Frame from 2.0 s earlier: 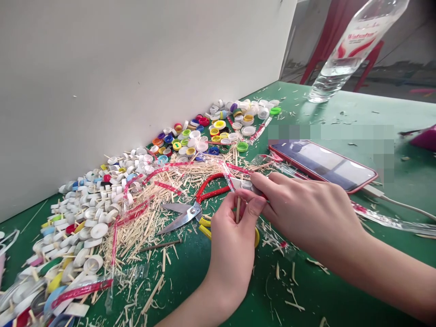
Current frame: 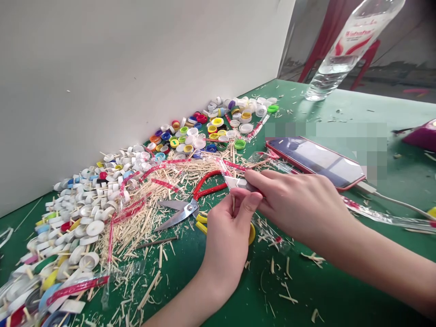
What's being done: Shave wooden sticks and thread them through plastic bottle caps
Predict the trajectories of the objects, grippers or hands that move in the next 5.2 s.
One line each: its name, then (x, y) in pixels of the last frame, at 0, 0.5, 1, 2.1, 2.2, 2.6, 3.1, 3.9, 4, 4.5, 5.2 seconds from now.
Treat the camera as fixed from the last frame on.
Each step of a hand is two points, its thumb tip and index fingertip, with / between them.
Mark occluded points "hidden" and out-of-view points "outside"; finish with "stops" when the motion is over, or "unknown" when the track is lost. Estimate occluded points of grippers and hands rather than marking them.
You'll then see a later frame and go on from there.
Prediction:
wooden stick: (234, 207) (237, 207) (235, 206) (237, 204) (235, 199) (235, 201) (235, 206) (234, 203) (235, 203) (235, 202) (234, 198)
left hand: (258, 190)/(257, 209) (253, 197)/(255, 213) (251, 190)/(253, 215) (245, 197)/(253, 206) (241, 196)/(253, 211) (243, 195)/(251, 208) (253, 196)/(256, 206) (251, 189)/(255, 210) (251, 188)/(254, 211) (250, 186)/(245, 216) (245, 190)/(245, 218)
right hand: (239, 189)/(248, 179) (239, 194)/(249, 193) (242, 189)/(254, 188) (238, 193)/(250, 192) (238, 193)/(251, 192) (237, 193)/(255, 194) (239, 190)/(247, 188) (241, 185)/(258, 187) (241, 185)/(259, 186) (244, 179)/(261, 182) (237, 189)/(249, 188)

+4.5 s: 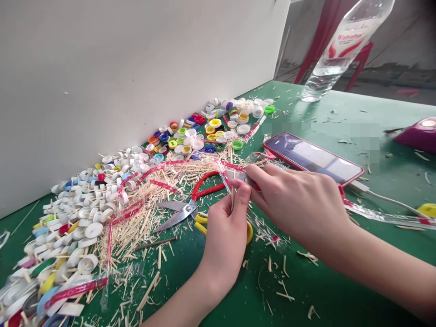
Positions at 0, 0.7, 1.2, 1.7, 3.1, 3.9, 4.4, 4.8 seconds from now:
red utility knife: (253, 183) (249, 189) (247, 193) (248, 190) (249, 191) (251, 188) stops
left hand: (247, 186)/(242, 216) (242, 190)/(242, 217) (256, 197)/(254, 210) (253, 192)/(252, 205) (254, 195)/(255, 206) (254, 190)/(254, 208) (254, 188)/(253, 212) (252, 188)/(244, 217)
right hand: (241, 179)/(258, 182) (235, 189)/(247, 188) (235, 193)/(239, 185) (237, 189)/(246, 185) (233, 193)/(242, 184) (234, 190)/(247, 184) (238, 187)/(251, 185) (237, 185)/(255, 186)

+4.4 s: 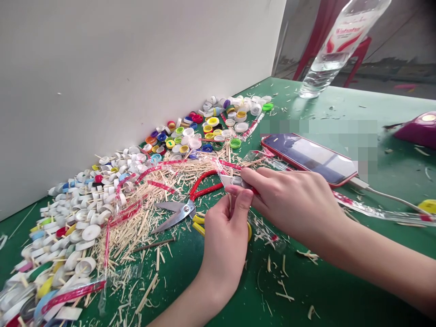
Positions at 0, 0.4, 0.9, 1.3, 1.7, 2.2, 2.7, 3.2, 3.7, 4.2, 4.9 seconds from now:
red utility knife: (248, 185) (250, 185) (250, 183) (252, 183) (252, 182) (255, 178) (246, 194) (250, 193) (248, 191) (249, 189) (248, 184)
left hand: (252, 187)/(251, 211) (250, 187)/(242, 217) (250, 186)/(237, 220) (248, 192)/(247, 220) (248, 188)/(242, 220) (248, 188)/(236, 222) (260, 194)/(255, 217) (263, 203)/(264, 215) (256, 197)/(257, 208) (258, 194)/(255, 213) (252, 188)/(239, 222)
right hand: (235, 187)/(249, 183) (234, 185)/(253, 185) (234, 184)/(255, 186) (233, 184)/(255, 185) (237, 182)/(256, 183) (238, 181)/(263, 182) (236, 193)/(249, 194) (234, 198)/(254, 195) (234, 192)/(244, 184) (233, 192)/(247, 183) (232, 187)/(250, 182)

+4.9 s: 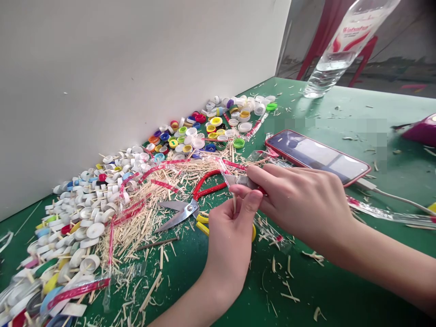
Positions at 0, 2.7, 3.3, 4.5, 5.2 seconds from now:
wooden stick: (235, 205) hidden (192, 230) (174, 215) (171, 206)
red utility knife: (253, 184) (243, 206) (232, 217) (225, 236) (210, 240)
right hand: (237, 187)/(255, 183) (224, 213)/(234, 207) (222, 223)/(218, 205) (226, 249)/(201, 238) (221, 245)/(190, 238)

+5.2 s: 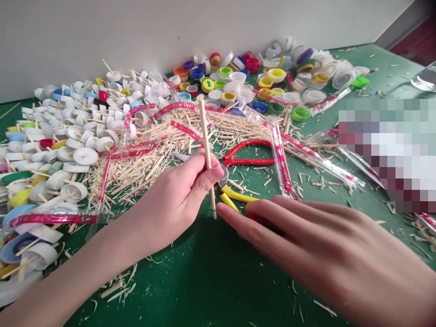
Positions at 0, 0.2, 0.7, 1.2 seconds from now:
wooden stick: (208, 157) (205, 156) (192, 144) (220, 154)
red utility knife: (255, 220) (258, 217) (280, 194) (263, 210)
scissors with red and yellow handles: (230, 177) (230, 177) (234, 145) (233, 149)
clear and red plastic wrapper: (281, 163) (281, 163) (289, 135) (303, 143)
left hand: (221, 168)/(217, 182) (219, 167)/(214, 181) (209, 149)/(204, 167) (231, 175)/(225, 186)
right hand: (270, 232)/(223, 208) (270, 236)/(223, 212) (277, 203)/(232, 180) (286, 227)/(234, 207)

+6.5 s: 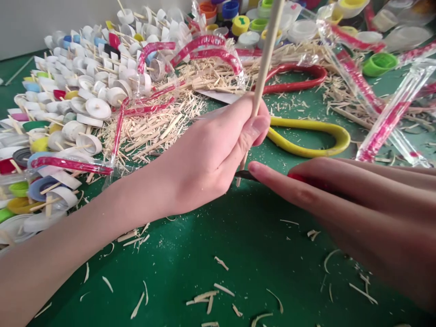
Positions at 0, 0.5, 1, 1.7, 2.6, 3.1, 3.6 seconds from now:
wooden stick: (260, 91) (256, 88) (265, 70) (244, 93) (261, 78) (267, 77) (248, 98)
red utility knife: hidden (291, 186) (295, 184) (300, 181) (296, 190) (290, 193) (306, 194)
left hand: (239, 90)/(258, 135) (257, 119)/(261, 133) (259, 122)/(264, 143) (255, 123)/(251, 147) (259, 129)/(260, 147) (263, 132)/(263, 147) (260, 135)/(254, 151)

